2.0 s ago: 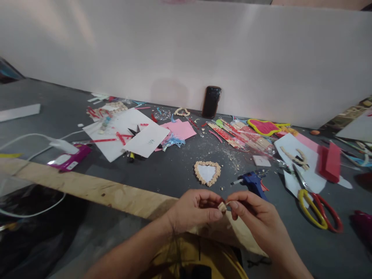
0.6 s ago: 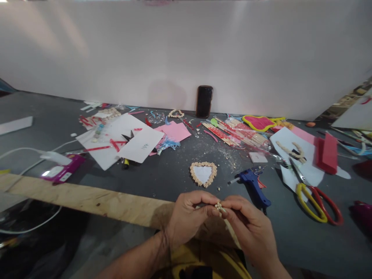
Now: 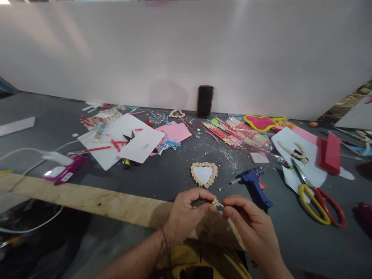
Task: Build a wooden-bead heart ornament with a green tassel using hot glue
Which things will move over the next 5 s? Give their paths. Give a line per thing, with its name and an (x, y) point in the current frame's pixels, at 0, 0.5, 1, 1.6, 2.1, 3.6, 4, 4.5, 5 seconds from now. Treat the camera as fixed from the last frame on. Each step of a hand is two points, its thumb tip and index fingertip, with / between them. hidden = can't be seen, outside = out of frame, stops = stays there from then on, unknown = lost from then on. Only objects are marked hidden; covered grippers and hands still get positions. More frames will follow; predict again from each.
green tassel with wooden bead cluster: (216, 204) (214, 200) (210, 195) (203, 196) (207, 205) (210, 215) (201, 221) (199, 205) (198, 199)
left hand: (216, 205)/(215, 201) (216, 202)/(216, 200) (210, 197)/(209, 194) (206, 194)/(204, 195) (210, 205)/(210, 206) (212, 212)/(209, 212) (197, 205)/(199, 205) (191, 177)/(196, 173) (194, 179)/(197, 176)
right hand: (226, 206)/(224, 204) (219, 201)/(217, 201) (235, 195)/(232, 190) (252, 182)/(254, 169) (213, 196)/(212, 200) (212, 201)/(213, 208) (206, 192)/(205, 196) (203, 183)/(203, 185) (202, 182)/(200, 182)

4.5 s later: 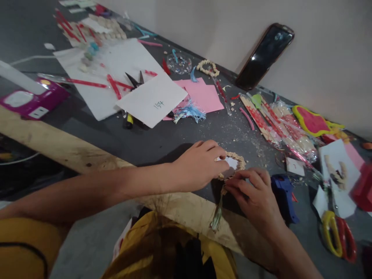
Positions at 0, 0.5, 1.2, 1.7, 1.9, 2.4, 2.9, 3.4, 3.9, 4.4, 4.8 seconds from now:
green tassel with wooden bead cluster: (219, 209) (219, 201) (220, 201) (223, 206) (230, 197) (235, 197) (246, 203) (252, 221) (245, 221) (241, 224) (239, 220)
left hand: (217, 171)/(223, 168) (219, 175)/(223, 171) (219, 177)/(223, 177) (220, 179)/(227, 176) (222, 181)/(230, 179) (236, 191)/(233, 193) (251, 193)/(246, 187) (263, 226)/(232, 230) (241, 223)/(229, 217) (235, 218)/(233, 222) (234, 211)/(227, 208)
right hand: (229, 183)/(227, 184) (228, 180)/(224, 179) (223, 203)/(225, 194) (223, 191)/(226, 194) (231, 193)/(230, 197) (240, 200)/(236, 201) (247, 205)/(243, 205) (273, 242)/(253, 224) (253, 226)/(244, 217) (256, 226)/(236, 211) (241, 231)/(250, 223)

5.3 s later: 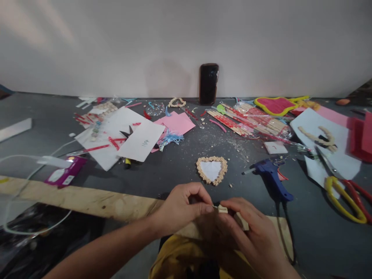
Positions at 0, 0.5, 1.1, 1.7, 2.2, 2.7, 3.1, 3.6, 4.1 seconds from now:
green tassel with wooden bead cluster: (222, 209) (223, 206) (222, 200) (215, 188) stops
left hand: (215, 208)/(210, 207) (212, 199)/(211, 204) (211, 193)/(213, 196) (211, 176)/(219, 177) (211, 174)/(223, 170) (214, 174)/(223, 173) (203, 179)/(208, 175) (205, 179)/(208, 179) (208, 181)/(211, 180)
right hand: (226, 212)/(220, 207) (225, 209)/(222, 211) (222, 205)/(218, 204) (218, 194)/(218, 198) (217, 193)/(218, 198) (218, 193)/(218, 197) (216, 197)/(221, 199) (226, 189)/(225, 189) (215, 193)/(217, 192)

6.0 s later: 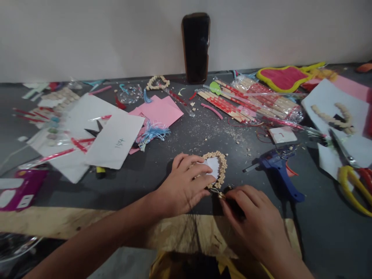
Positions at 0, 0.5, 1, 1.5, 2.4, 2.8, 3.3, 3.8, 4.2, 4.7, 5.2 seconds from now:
right hand: (226, 198)/(225, 199) (224, 197)/(225, 200) (219, 200)/(225, 198) (228, 185)/(225, 185) (227, 188)/(226, 185) (222, 194)/(224, 196) (223, 194)/(225, 196) (220, 197)/(225, 194) (225, 193)/(226, 195) (226, 195)/(229, 201) (225, 195)/(228, 201)

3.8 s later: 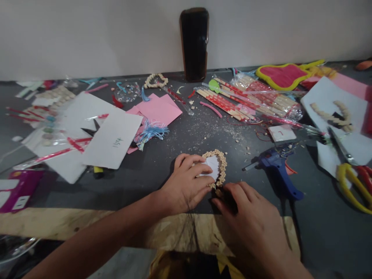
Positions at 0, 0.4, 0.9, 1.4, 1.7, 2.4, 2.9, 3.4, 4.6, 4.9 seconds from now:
green tassel with wooden bead cluster: (219, 193) (221, 190) (222, 189) (221, 190) (219, 193) (221, 190) (228, 206) (230, 232) (225, 238) (221, 250)
left hand: (211, 185)/(213, 184) (211, 187)/(215, 183) (211, 185)/(216, 185) (211, 186)/(214, 184) (213, 186)/(215, 183) (214, 186)/(221, 182) (224, 199)/(219, 201) (220, 221)/(220, 228) (223, 228)/(224, 238) (220, 226)/(224, 233)
right hand: (220, 196)/(225, 193) (225, 192)/(226, 194) (226, 194)/(229, 200) (225, 195)/(228, 200) (224, 194)/(225, 199) (225, 195)/(226, 197) (230, 208)/(227, 215) (232, 234)/(229, 239) (228, 235)/(222, 239) (240, 224)/(231, 218)

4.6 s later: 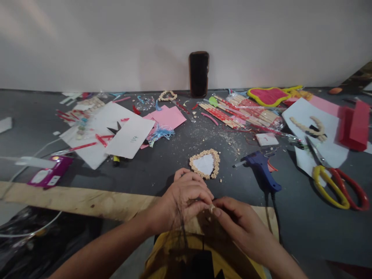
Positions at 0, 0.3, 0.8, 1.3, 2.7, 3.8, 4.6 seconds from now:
green tassel with wooden bead cluster: (212, 209) (207, 217) (206, 224) (205, 218) (201, 203) (203, 205) (218, 193)
left hand: (210, 200)/(210, 207) (208, 200)/(210, 204) (209, 198)/(215, 190) (211, 192)/(214, 178) (203, 193)/(207, 186) (210, 180)/(215, 173) (215, 190)/(214, 193)
right hand: (214, 208)/(210, 215) (224, 200)/(218, 198) (215, 195)/(222, 208) (221, 191)/(218, 198) (217, 193)/(214, 199) (216, 180)/(214, 181) (219, 189)/(210, 198)

